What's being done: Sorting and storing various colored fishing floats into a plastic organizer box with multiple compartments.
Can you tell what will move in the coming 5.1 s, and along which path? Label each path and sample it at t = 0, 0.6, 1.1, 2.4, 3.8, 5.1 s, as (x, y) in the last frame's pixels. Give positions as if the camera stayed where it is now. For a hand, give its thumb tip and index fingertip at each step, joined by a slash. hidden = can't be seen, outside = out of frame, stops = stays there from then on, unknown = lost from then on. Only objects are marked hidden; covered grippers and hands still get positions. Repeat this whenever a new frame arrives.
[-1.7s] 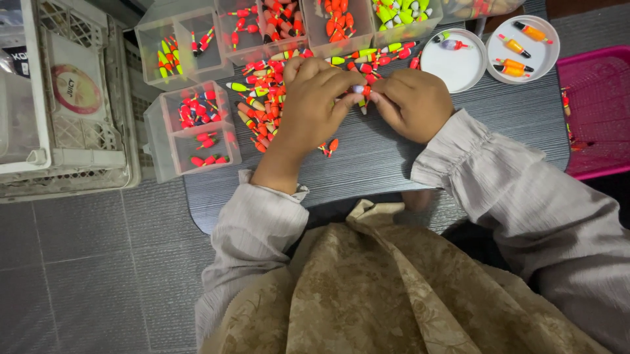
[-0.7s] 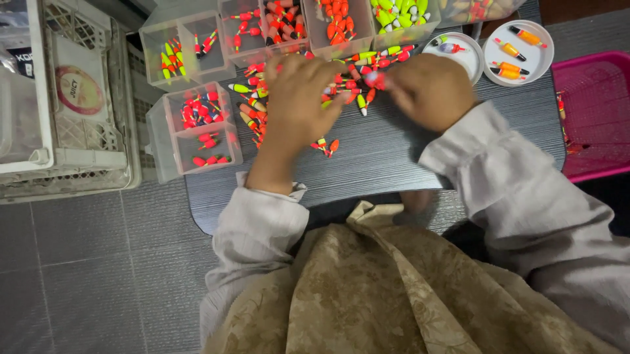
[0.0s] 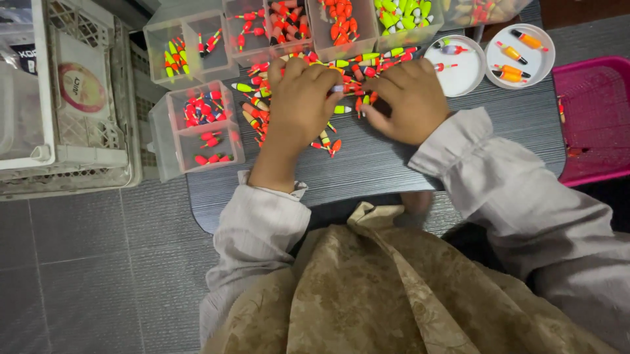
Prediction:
lavender and red float: (341, 88) (354, 89) (356, 88) (358, 87) (441, 63) (448, 68)
neon yellow float with white tip: hidden hidden hidden hidden (338, 100) (368, 87)
left hand: (341, 91)/(335, 87) (352, 91)/(352, 92) (358, 90)/(359, 79) (362, 90)/(361, 84) (335, 107)/(328, 95) (352, 91)/(354, 93)
right hand: (360, 106)/(365, 89) (366, 93)/(370, 93) (367, 92)/(374, 93) (369, 87)/(369, 87) (442, 58)/(455, 47) (368, 98)/(371, 78)

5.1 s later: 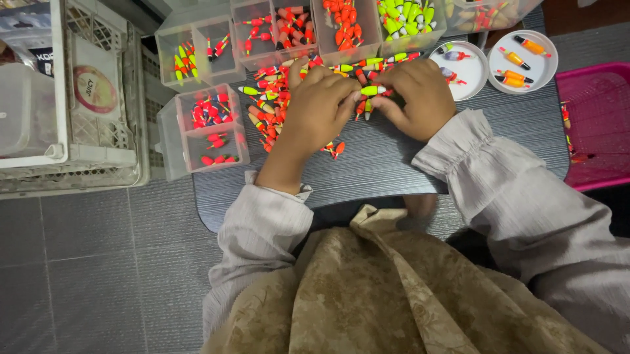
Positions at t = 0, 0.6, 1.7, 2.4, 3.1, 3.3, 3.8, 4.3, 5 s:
neon yellow float with white tip: (372, 90) (372, 93) (374, 91) (374, 93) (407, 36) (424, 10) hidden hidden hidden
orange-red float: hidden hidden hidden hidden hidden hidden (375, 102) (365, 92) (368, 91)
left hand: (356, 94)/(357, 96) (360, 95)/(360, 100) (360, 95)/(360, 98) (361, 95)/(362, 95) (348, 82)/(353, 71) (349, 86)/(354, 77) (352, 92)/(353, 82) (351, 91)/(352, 95) (352, 91)/(356, 93)
right hand: (371, 101)/(375, 82) (377, 93)/(383, 88) (371, 101)/(380, 78) (374, 100)/(379, 90) (406, 44)/(422, 53) (424, 18)/(432, 11) (376, 110)/(375, 97) (361, 98)/(367, 86) (365, 95)/(370, 90)

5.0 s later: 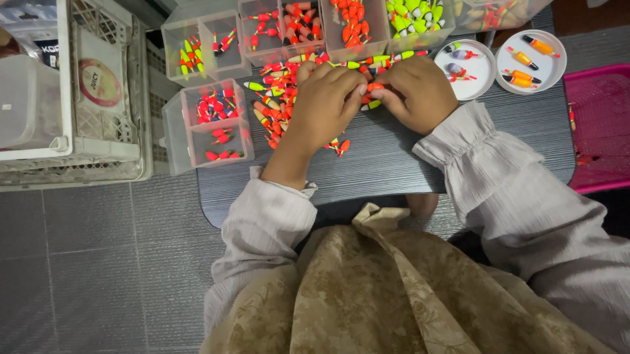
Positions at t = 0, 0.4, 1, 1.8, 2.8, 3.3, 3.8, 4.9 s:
orange float with yellow band: hidden hidden hidden hidden hidden hidden (362, 100) (361, 82)
left hand: (359, 87)/(363, 90) (357, 85)/(361, 89) (360, 85)/(364, 88) (360, 85)/(362, 90) (360, 84)/(364, 85) (357, 81)/(361, 77) (353, 103)/(350, 99) (350, 88)/(352, 88)
right hand: (372, 92)/(377, 87) (368, 99)/(376, 76) (373, 91)/(376, 85) (371, 93)/(379, 82) (371, 93)/(377, 81) (371, 80)/(371, 79) (370, 94)/(385, 95) (358, 91)/(359, 75)

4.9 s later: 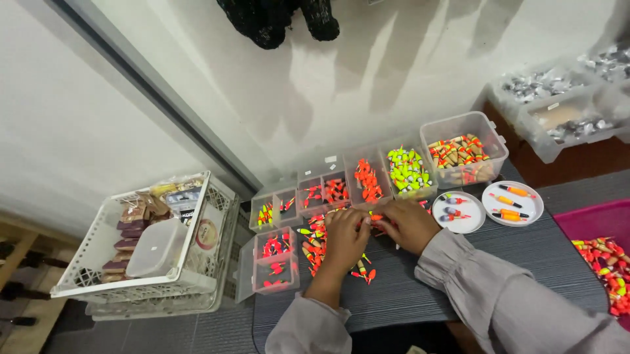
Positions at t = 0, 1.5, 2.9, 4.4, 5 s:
left hand: (368, 221)/(370, 221) (369, 212)/(369, 216) (367, 211)/(369, 211) (366, 211)/(365, 207) (365, 209)/(364, 209)

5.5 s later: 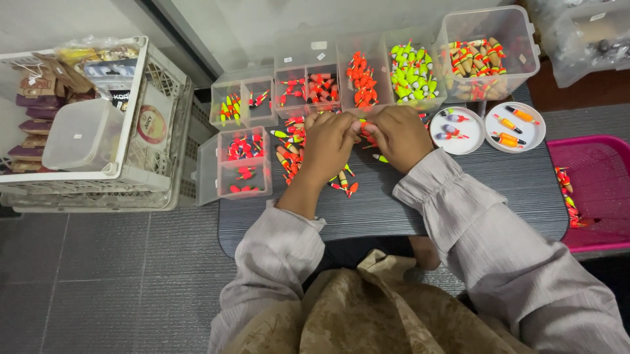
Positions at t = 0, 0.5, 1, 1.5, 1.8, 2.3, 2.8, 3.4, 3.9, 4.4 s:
left hand: (360, 125)/(357, 128) (359, 123)/(356, 127) (359, 124)/(354, 135) (360, 123)/(356, 135) (361, 123)/(357, 134) (363, 126)/(357, 134) (340, 134)/(337, 127) (340, 136)/(340, 132) (339, 134)/(340, 132) (345, 127)/(349, 122)
right hand: (366, 127)/(372, 125) (363, 132)/(363, 116) (361, 135)/(363, 117) (365, 130)/(368, 123) (362, 133)/(374, 129) (363, 130)/(371, 129) (357, 127)/(363, 118) (355, 135)/(359, 125) (354, 135)/(357, 124) (357, 130)/(362, 112)

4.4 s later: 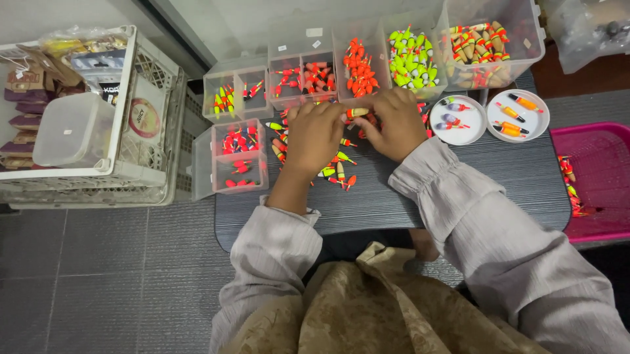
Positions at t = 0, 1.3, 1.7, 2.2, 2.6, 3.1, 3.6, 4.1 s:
right hand: (355, 121)/(360, 103) (360, 119)/(360, 108) (354, 124)/(358, 103) (360, 118)/(361, 106) (362, 119)/(363, 105) (363, 115)/(368, 114) (362, 124)/(364, 107) (364, 118)/(366, 113)

